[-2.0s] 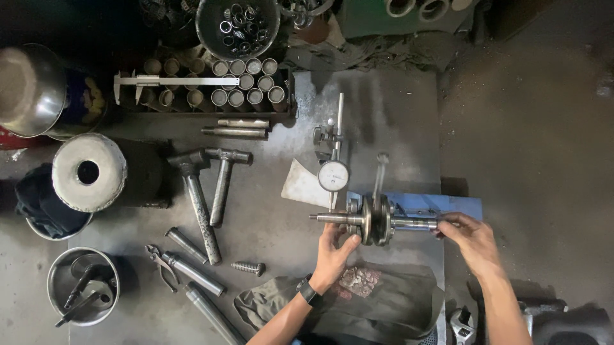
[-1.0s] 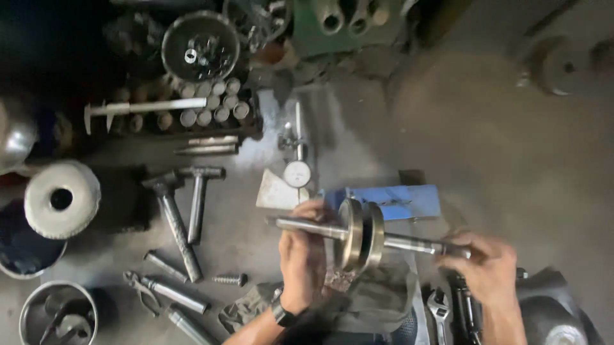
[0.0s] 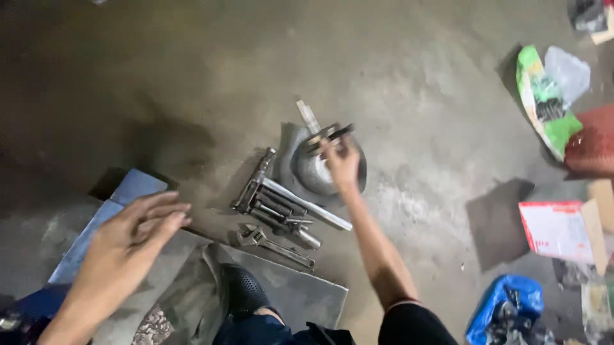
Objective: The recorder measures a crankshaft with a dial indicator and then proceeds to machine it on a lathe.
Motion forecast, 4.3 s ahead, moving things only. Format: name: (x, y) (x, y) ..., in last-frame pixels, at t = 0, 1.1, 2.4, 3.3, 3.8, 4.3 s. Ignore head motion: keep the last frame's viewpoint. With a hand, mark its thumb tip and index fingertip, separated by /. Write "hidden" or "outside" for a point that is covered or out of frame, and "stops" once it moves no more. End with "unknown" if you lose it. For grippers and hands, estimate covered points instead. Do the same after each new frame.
steel crankshaft with connecting rod: (324, 140) (41, 321) (33, 333) (58, 318) stops
left hand: (182, 215)/(173, 189) outside outside outside outside outside
right hand: (324, 140)/(331, 134) (114, 302)/(87, 252) (46, 261)/(48, 246) (113, 244)/(114, 240) (107, 240)/(122, 241) (118, 253)/(112, 242)

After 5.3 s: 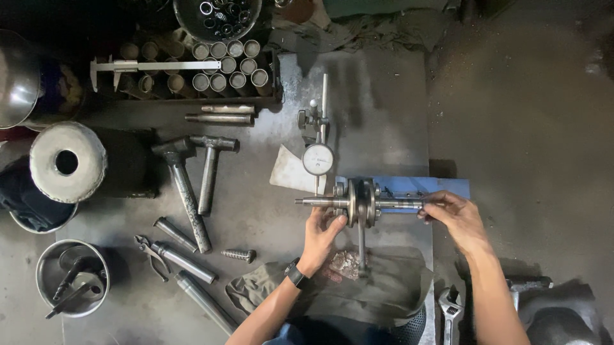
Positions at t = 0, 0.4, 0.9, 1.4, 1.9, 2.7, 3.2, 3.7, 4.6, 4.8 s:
steel crankshaft with connecting rod: (361, 202) (361, 202) (362, 203) (362, 202) (362, 202) (362, 202) (362, 202) (361, 202) (288, 267) (70, 319)
left hand: (345, 218)/(339, 198) (344, 219)/(337, 197) (345, 219)/(339, 199) (344, 219)/(337, 198) (344, 219)/(337, 198) (345, 219)/(339, 198) (344, 218)/(337, 197) (334, 213)/(328, 195) (201, 261)/(223, 201) outside
right hand: (427, 208)/(425, 204) (432, 201)/(424, 207) (426, 209)/(424, 202) (431, 203)/(424, 203) (428, 207)/(426, 203) (436, 198)/(426, 203) (429, 209)/(428, 202) (422, 201)/(420, 175) outside/(347, 169) outside/(115, 202)

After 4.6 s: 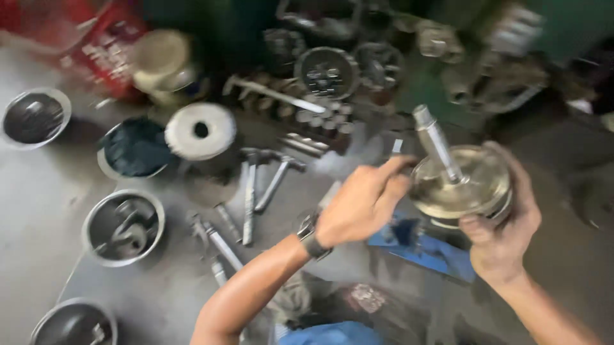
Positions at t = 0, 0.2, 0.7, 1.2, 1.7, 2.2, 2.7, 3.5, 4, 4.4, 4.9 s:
steel crankshaft with connecting rod: (462, 186) (343, 178) (212, 246) (207, 230) (229, 195) (230, 211) (219, 226) (482, 229) (426, 233) (414, 230) (406, 230)
smaller metal hammer: (276, 180) (276, 180) (276, 180) (292, 177) (299, 200) (294, 228) (288, 180) (294, 180) stops
left hand: (403, 180)/(415, 158) (256, 142)/(269, 122) (181, 245)/(229, 220) (166, 237)/(210, 214) (204, 191)/(235, 179) (208, 207)/(232, 195) (188, 226)/(214, 212) (412, 237)/(415, 221) (381, 229)/(383, 229) (374, 227)/(374, 230) (376, 235)/(373, 228)
right hand: (464, 218)/(491, 156) (360, 212)/(386, 136) (260, 192)/(261, 188) (285, 181)/(301, 176) (303, 215)/(303, 213) (295, 242)/(297, 222) (287, 194)/(294, 174) (497, 252)/(498, 238) (449, 251)/(447, 237) (434, 247)/(433, 235) (445, 248)/(448, 232)

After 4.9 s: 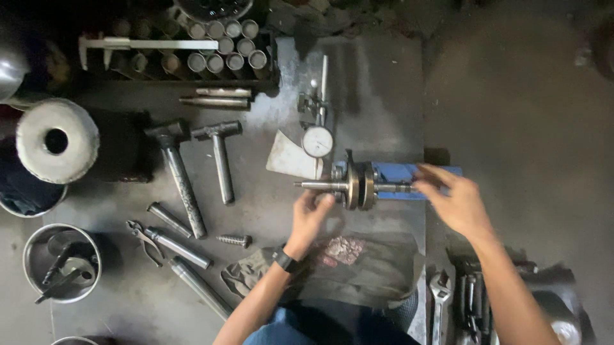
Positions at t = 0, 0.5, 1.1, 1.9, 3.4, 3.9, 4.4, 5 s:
steel crankshaft with connecting rod: (360, 186) (359, 189) (359, 188) (360, 187) (383, 224) hidden hidden hidden
left hand: (330, 197)/(328, 185) (341, 204)/(337, 186) (342, 204)/(338, 188) (333, 217)/(330, 203) unknown
right hand: (413, 192)/(417, 168) (427, 188)/(423, 195) (421, 203)/(422, 189) (377, 158)/(379, 150) (420, 219)/(421, 209) unknown

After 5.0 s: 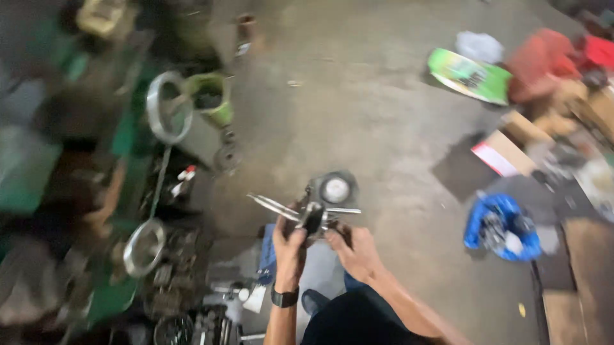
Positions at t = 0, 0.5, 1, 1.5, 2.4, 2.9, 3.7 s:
steel crankshaft with connecting rod: (312, 219) (421, 162) (484, 5) outside outside outside outside
left hand: (302, 230)/(297, 204) (391, 155)/(406, 157) (476, 34)/(461, 31) outside outside outside outside
right hand: (330, 232)/(336, 244) (495, 138)/(467, 141) outside outside outside outside outside

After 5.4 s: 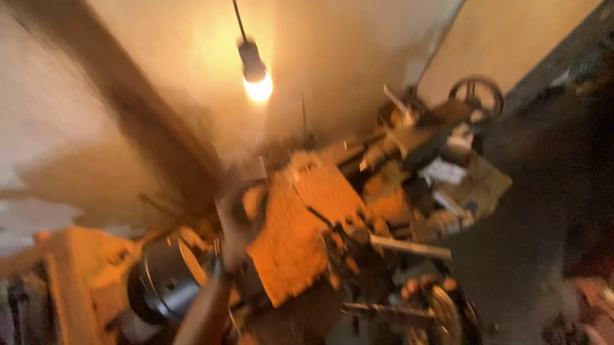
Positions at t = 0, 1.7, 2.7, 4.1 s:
steel crankshaft with connecting rod: (446, 316) outside outside (336, 341)
lathe chuck key: hidden (206, 323) (206, 323) outside
lathe carriage handwheel: hidden (420, 265) (437, 253) hidden
left hand: (274, 199)/(258, 176) outside (360, 343)/(371, 328) outside
right hand: (459, 337)/(440, 329) (432, 282)/(429, 286) (494, 280)/(490, 277) (345, 315)/(330, 317)

